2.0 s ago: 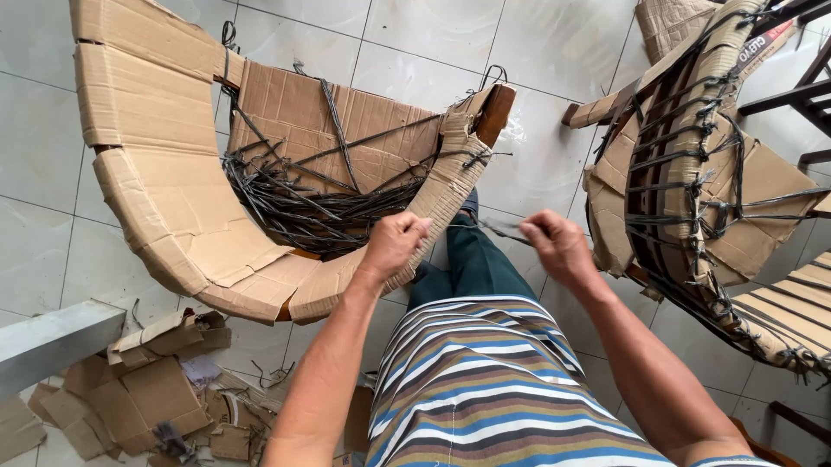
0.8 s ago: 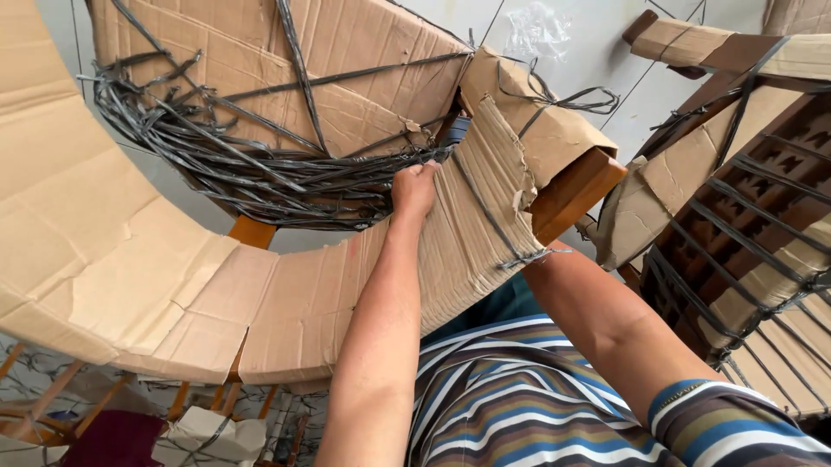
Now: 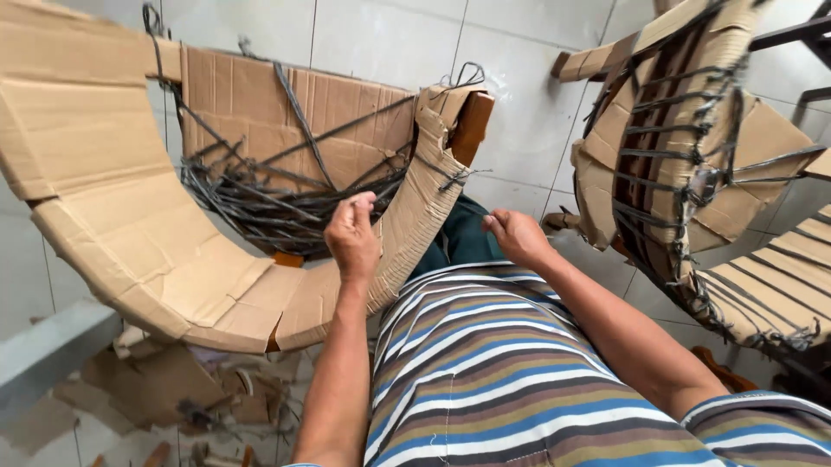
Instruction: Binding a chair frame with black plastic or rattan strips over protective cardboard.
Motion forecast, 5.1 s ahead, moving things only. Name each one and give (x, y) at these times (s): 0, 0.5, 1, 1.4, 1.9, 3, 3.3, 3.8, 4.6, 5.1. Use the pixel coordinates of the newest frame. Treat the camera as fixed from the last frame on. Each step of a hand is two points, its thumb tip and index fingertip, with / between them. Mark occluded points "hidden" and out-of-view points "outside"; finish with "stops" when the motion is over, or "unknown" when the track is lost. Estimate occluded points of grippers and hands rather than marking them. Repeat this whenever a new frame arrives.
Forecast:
black plastic strip: (465, 221) (458, 228) (464, 210) (453, 203) (443, 195) (463, 208) (450, 196) (436, 190) (440, 210) (438, 210)
left hand: (358, 197)/(373, 196) (416, 227)/(423, 227) (464, 221)/(465, 206) (445, 198)/(449, 204) (450, 215)/(446, 222) (447, 199)/(439, 213) (446, 198)/(441, 209) (435, 174)/(429, 192) (436, 218)/(427, 217) (411, 215)/(403, 223)
right hand: (486, 217)/(489, 229) (477, 237)/(478, 234) (454, 213)/(445, 223) (464, 215)/(458, 201) (445, 209)/(438, 189) (481, 216)/(485, 186) (455, 209)/(450, 195) (443, 213)/(439, 207) (437, 209)/(433, 213) (464, 206)/(464, 214)

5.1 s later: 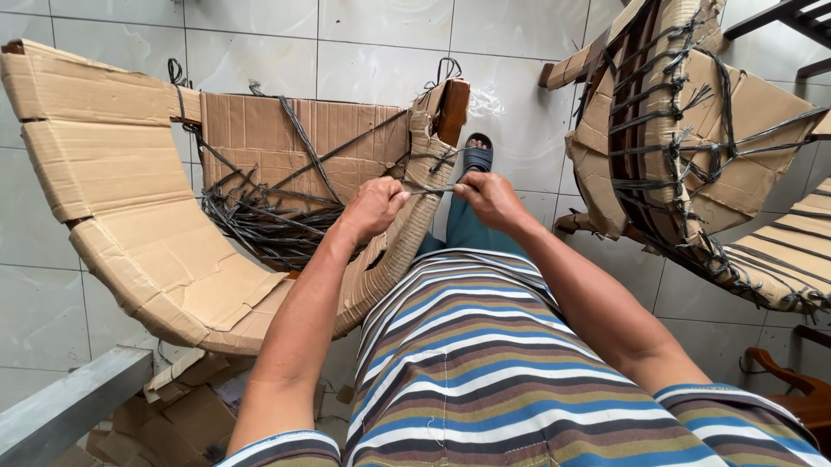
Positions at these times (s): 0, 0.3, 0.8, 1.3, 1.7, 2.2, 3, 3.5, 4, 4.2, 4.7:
black plastic strip: (430, 191) (454, 194) (432, 172) (424, 175) (422, 168) (426, 179) (427, 188) (431, 185) (432, 191) (432, 183) (432, 183)
left hand: (405, 197)/(398, 207) (426, 174)/(430, 189) (443, 184)/(440, 188) (440, 176)/(440, 178) (424, 181)/(412, 163) (427, 190)/(419, 162) (438, 203)/(427, 191) (429, 193)/(423, 200) (392, 209)/(387, 205) (343, 265)/(336, 266) (303, 296)/(303, 301)
right hand: (454, 185)/(456, 193) (485, 197)/(482, 210) (448, 165)/(443, 154) (443, 178)/(433, 176) (433, 176)/(434, 177) (433, 189)/(431, 182) (433, 186)/(431, 191) (437, 183)/(439, 187) (463, 185)/(466, 192) (516, 200)/(516, 204) (423, 162)/(421, 162)

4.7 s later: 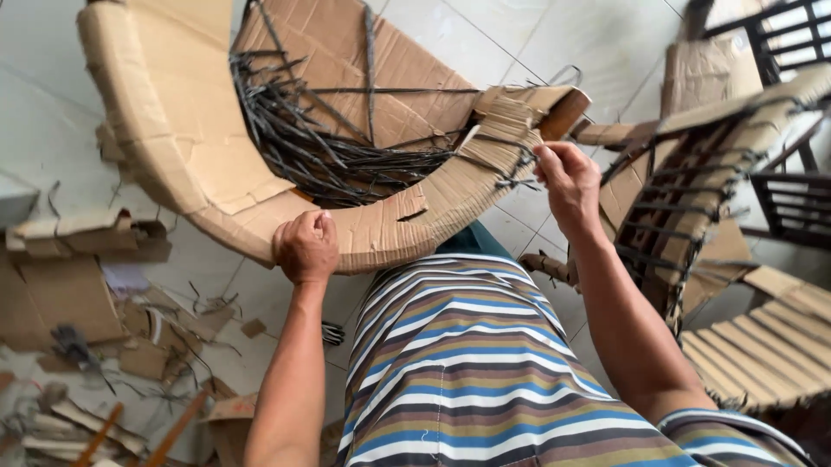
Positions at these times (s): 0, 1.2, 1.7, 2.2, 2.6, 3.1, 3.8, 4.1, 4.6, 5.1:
black plastic strip: hidden hidden hidden hidden (324, 148) (300, 126) (214, 247) (215, 230) (233, 207) (206, 191)
left hand: (324, 217)/(323, 222) (309, 222)/(310, 221) (311, 225)/(310, 220) (317, 228)/(313, 223) (313, 223)/(310, 226) (314, 226)/(310, 220) (212, 202)/(232, 204) (102, 161)/(136, 180) (96, 178)/(115, 207) outside
right hand: (540, 151)/(535, 149) (364, 154)/(372, 133) (376, 138)/(380, 124) (362, 157)/(362, 152) (325, 164)/(324, 151) (313, 152)/(307, 142) (208, 275)/(209, 282) (281, 263)/(283, 244) (347, 218)/(351, 222) (389, 226)/(391, 244)

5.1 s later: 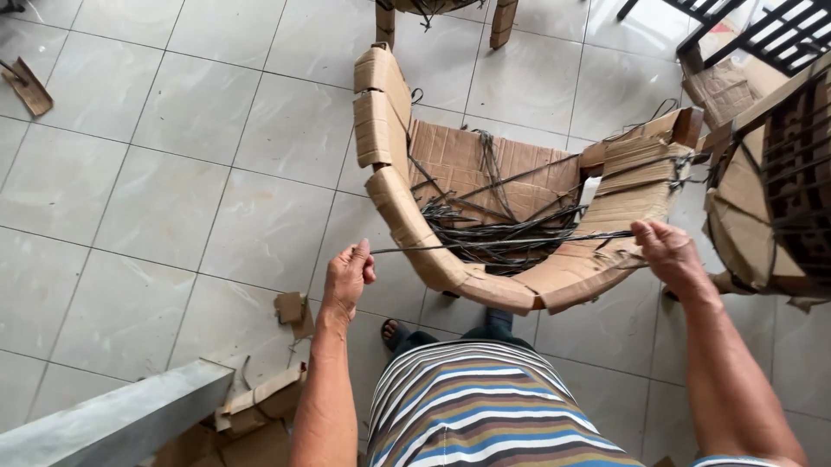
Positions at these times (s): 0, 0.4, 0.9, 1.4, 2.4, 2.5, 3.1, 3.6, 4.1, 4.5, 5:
black plastic strip: (500, 241) (471, 252) (492, 254) (497, 223) (502, 168) (508, 168) (488, 218) (413, 145) (412, 131) (416, 134) (411, 83)
left hand: (366, 241)/(369, 263) (303, 248)/(308, 262) (405, 230)/(398, 257) (403, 160)/(401, 191) (402, 129)/(394, 146) (389, 117)/(389, 130) (343, 176)/(345, 181) (347, 178)/(349, 181) (356, 157)/(357, 159) (320, 119)/(326, 126) (285, 68)/(295, 76)
right hand: (634, 223)/(634, 243) (638, 235)/(650, 273) (401, 252)/(402, 206) (418, 180)/(417, 187) (430, 149)/(431, 148) (434, 144)/(436, 144) (420, 154)/(422, 160) (408, 131)/(407, 135) (409, 103)/(401, 115) (429, 126)/(428, 138) (441, 97)/(437, 111)

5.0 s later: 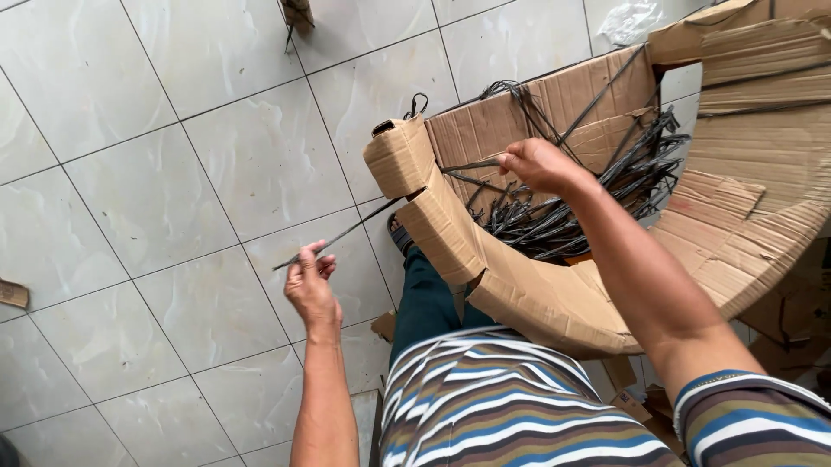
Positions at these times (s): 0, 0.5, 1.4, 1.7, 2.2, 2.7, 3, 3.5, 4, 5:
black plastic strip: (454, 167) (427, 204) (440, 228) (433, 220) (425, 216) (427, 214) (416, 209) (415, 210) (426, 212) (431, 222)
left hand: (302, 248)/(316, 245) (406, 218)/(414, 223) (444, 219)/(451, 231) (443, 213)/(444, 234) (432, 212)/(438, 205) (429, 207)/(433, 217) (425, 202)/(432, 218) (414, 186)/(417, 204) (415, 200)/(412, 192) (433, 236)/(430, 242)
right hand: (501, 161)/(501, 177) (434, 212)/(440, 219) (441, 229)/(447, 236) (439, 218)/(433, 201) (452, 201)/(455, 210) (450, 228)/(434, 197) (435, 217)/(432, 203) (431, 226)/(427, 224) stops

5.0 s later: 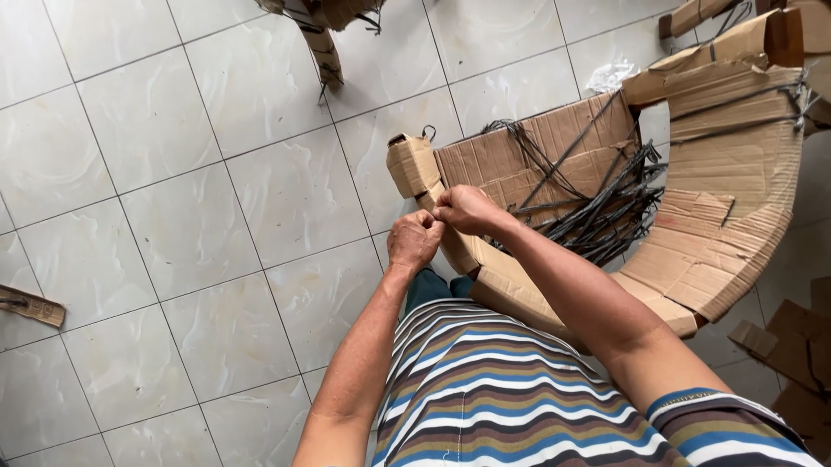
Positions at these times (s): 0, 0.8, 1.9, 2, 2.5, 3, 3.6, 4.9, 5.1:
black plastic strip: (435, 214) (435, 211) (431, 210) (434, 204) (433, 205) (436, 204) (441, 195) (423, 186) (424, 186)
left hand: (437, 225)/(435, 232) (432, 211)/(437, 226) (413, 198)/(423, 214) (407, 199)/(417, 215) (431, 217)/(418, 213) (422, 220)/(417, 228) (443, 207)/(446, 204) (431, 208)/(416, 185) (431, 211)/(420, 189)
right hand: (435, 215)/(433, 219) (437, 211)/(438, 215) (440, 201)/(443, 199) (448, 194)/(454, 193) (448, 191)/(454, 192) (456, 192)/(463, 196) (448, 205)/(455, 210) (432, 197)/(431, 199) (433, 197)/(433, 196)

